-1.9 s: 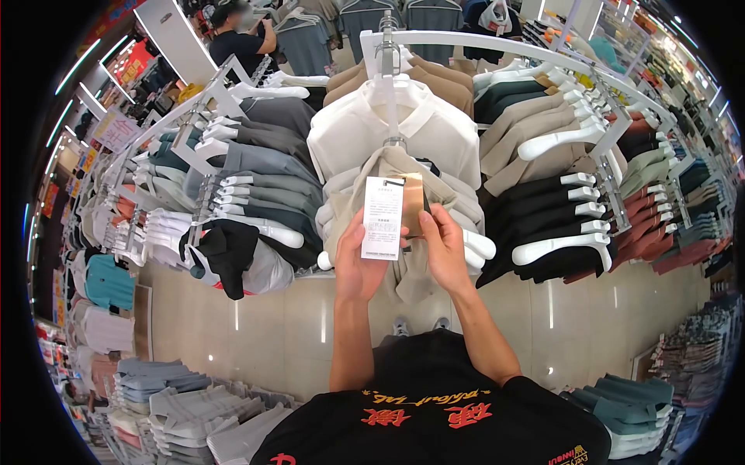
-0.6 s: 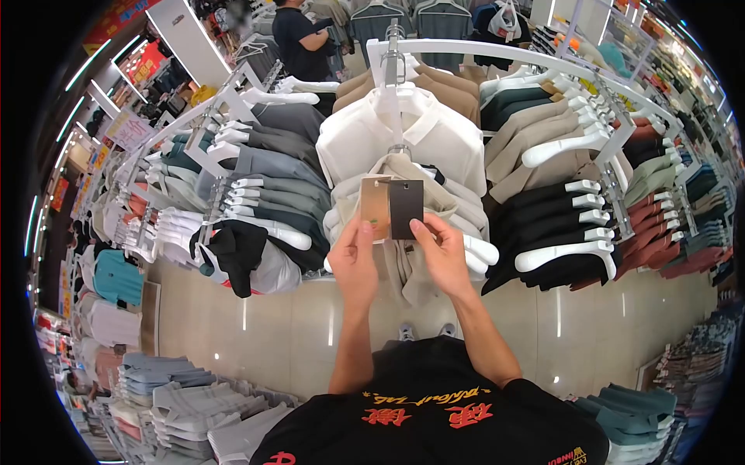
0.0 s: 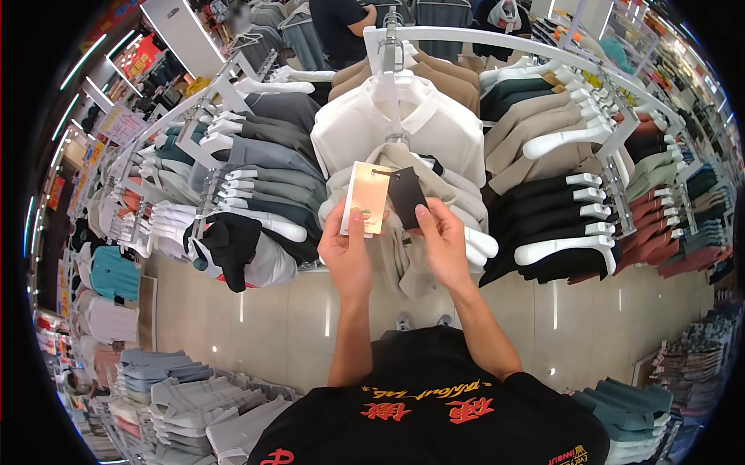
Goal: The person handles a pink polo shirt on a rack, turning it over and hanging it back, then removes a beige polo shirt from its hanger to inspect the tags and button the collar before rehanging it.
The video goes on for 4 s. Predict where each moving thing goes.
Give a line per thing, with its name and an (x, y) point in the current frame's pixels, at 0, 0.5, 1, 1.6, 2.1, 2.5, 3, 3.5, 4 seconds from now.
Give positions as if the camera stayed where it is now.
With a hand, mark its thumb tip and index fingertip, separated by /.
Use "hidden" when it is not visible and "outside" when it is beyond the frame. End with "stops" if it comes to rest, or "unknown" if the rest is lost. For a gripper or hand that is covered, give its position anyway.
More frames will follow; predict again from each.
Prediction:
beige polo shirt: (403, 232) (403, 232) (403, 232) (403, 232) (396, 207) (403, 224) (403, 235) (394, 229) (408, 211)
left hand: (353, 211)/(354, 195) (373, 210)/(367, 195) (377, 218)/(376, 197) (377, 218)/(369, 200) (398, 221)/(401, 192) (363, 206)/(386, 181) (368, 194)/(393, 169) (373, 199)/(400, 166) (392, 217)/(408, 177)
right hand: (418, 206)/(407, 202) (423, 208)/(402, 198) (393, 220)/(404, 201) (410, 206)/(407, 207) (404, 213)/(398, 193) (412, 215)/(423, 190) (426, 198)/(424, 186) (406, 177)/(400, 171) (412, 132)/(411, 128)

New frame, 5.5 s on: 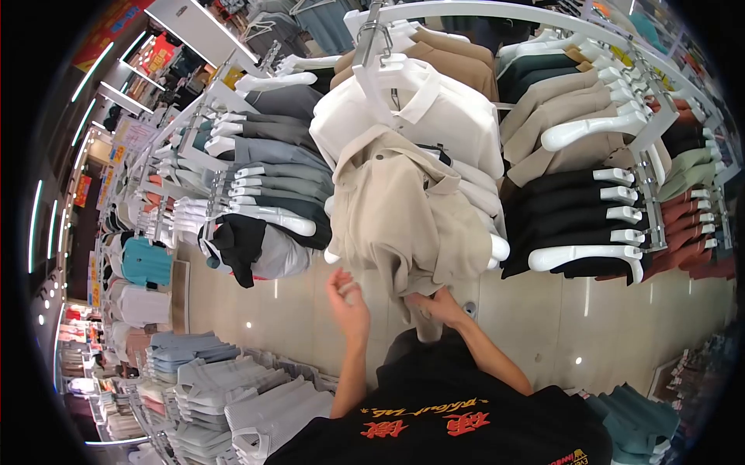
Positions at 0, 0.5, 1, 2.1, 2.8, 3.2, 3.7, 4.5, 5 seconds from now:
beige polo shirt: (402, 221) (407, 241) (385, 254) (389, 292) (388, 303) (381, 308) (405, 252) (418, 208) (420, 191)
left hand: (355, 285)/(340, 268) (375, 311)/(381, 302) (281, 300)/(280, 287) (391, 391)/(374, 344) (376, 375)/(378, 360) (359, 373)/(373, 364) (351, 322)/(343, 301) (390, 219)/(391, 210) (397, 218)/(411, 199)
right hand: (409, 298)/(409, 281) (442, 276)/(431, 271) (445, 318)/(458, 286) (413, 356)/(422, 322) (396, 368)/(425, 328) (388, 372)/(420, 335) (411, 351)/(410, 336) (432, 236)/(442, 214) (412, 223)/(419, 208)

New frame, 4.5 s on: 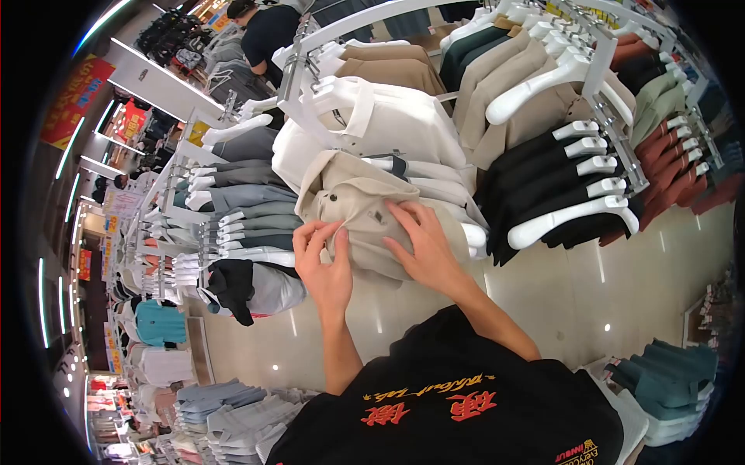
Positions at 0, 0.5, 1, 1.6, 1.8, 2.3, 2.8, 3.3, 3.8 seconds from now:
beige polo shirt: (367, 215) (369, 199) (373, 203) (368, 209) (367, 208) (366, 209) (367, 209) (369, 213) (363, 217)
left hand: (343, 232)/(341, 224) (351, 230)/(359, 208) (350, 236)/(364, 207) (352, 234)/(363, 208) (351, 234)/(363, 208) (352, 236)/(361, 209) (351, 236)/(358, 208) (351, 236)/(358, 208) (348, 245)/(341, 214)
right hand: (389, 239)/(394, 216) (372, 231)/(375, 216) (385, 227)/(392, 217) (391, 219)/(394, 206) (389, 220)/(386, 212) (388, 208)/(392, 197) (394, 205)/(397, 193) (395, 210)/(398, 194) (395, 215)/(394, 195)

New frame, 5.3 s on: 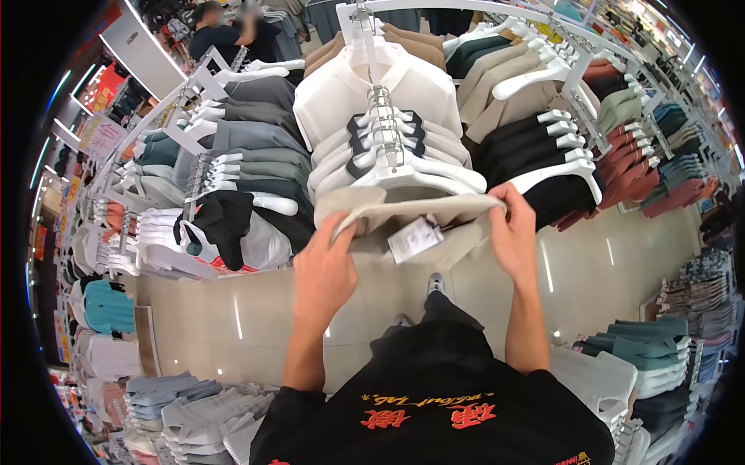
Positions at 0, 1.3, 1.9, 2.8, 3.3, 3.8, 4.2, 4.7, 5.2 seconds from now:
beige polo shirt: (413, 223) (375, 288) (355, 259) (357, 284) (390, 296) (437, 280) (540, 261) (599, 244) (594, 209)
white plastic hanger: (398, 178) (383, 173) (385, 172) (384, 182) (399, 178) stops
left hand: (341, 253)/(355, 224) (339, 291)/(350, 266) (321, 266)/(328, 238) (321, 290)/(334, 261) (360, 294)/(383, 264) (398, 275)/(421, 246) (515, 244)/(529, 227) (575, 227)/(586, 220) (573, 210)/(586, 205)
right hand: (495, 205)/(489, 203) (399, 178)/(407, 159) (406, 175)/(411, 156) (397, 184)/(405, 166) (405, 288)/(409, 267) (463, 284)/(462, 271) (565, 262)/(563, 251) (616, 237)/(616, 228) (617, 131)/(614, 125)

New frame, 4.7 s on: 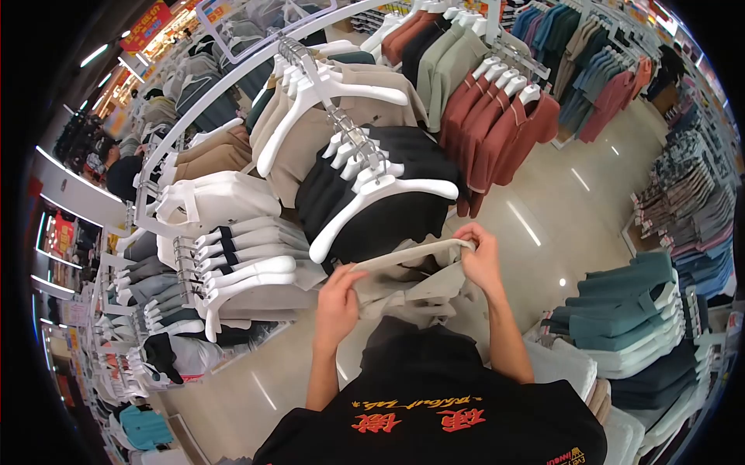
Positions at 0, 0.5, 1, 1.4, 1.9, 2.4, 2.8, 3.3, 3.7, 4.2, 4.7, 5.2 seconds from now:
beige polo shirt: (413, 285) (396, 241) (364, 221) (375, 216) (400, 209) (419, 215) (437, 214) (402, 220) (394, 234) (398, 235) (386, 236) (425, 235)
white plastic hanger: (317, 91) (317, 91) (313, 98) (322, 79) (398, 68) (464, 106) (410, 139) (396, 198) (403, 196) (408, 192) (417, 210) (408, 207)
left hand: (350, 291)/(365, 274) (361, 261)/(378, 245) (351, 239)/(366, 226) (359, 235)/(371, 219) (376, 229)/(388, 208) (395, 235)/(407, 211) (398, 225)/(417, 206) (346, 240)/(346, 230) (312, 256)/(313, 228) (312, 267)/(308, 235) (286, 255)/(284, 243) (381, 224)/(369, 193)
right hand: (461, 249)/(453, 239) (388, 119)/(384, 113) (327, 89)/(325, 75) (343, 65)/(345, 53) (419, 67)/(419, 58) (481, 110)/(475, 104) (436, 141)/(421, 127) (420, 187)/(405, 173) (432, 184)/(423, 173) (442, 178)/(435, 164) (453, 199)/(436, 184) (438, 200)/(430, 185)

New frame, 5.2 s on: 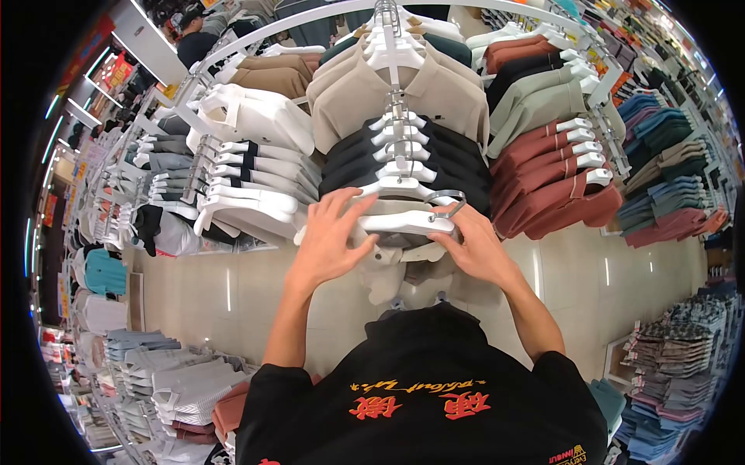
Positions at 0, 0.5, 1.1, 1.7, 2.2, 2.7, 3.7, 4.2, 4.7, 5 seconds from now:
beige polo shirt: (402, 262) (403, 251) (398, 226) (399, 215) (399, 230) (408, 232) (417, 225) (411, 226) (408, 235) (406, 230)
white plastic hanger: (410, 222) (405, 220) (401, 181) (403, 190) (403, 197) (408, 202) (411, 195) (409, 199) stops
left hand: (369, 228)/(372, 196) (377, 238)/(368, 221) (377, 197)/(373, 176) (378, 203)/(375, 186) (377, 211)/(367, 188) (354, 230)/(346, 211) (371, 223)/(361, 203) (357, 230)/(353, 208) (334, 253)/(329, 250) (350, 252)/(340, 245)
right hand: (434, 235)/(437, 217) (463, 239)/(459, 213) (445, 200)/(443, 184) (447, 207)/(443, 190) (448, 214)/(451, 198) (468, 232)/(490, 219) (471, 223)/(493, 211) (475, 220)/(489, 207) (479, 249)/(486, 241) (465, 259)/(483, 250)

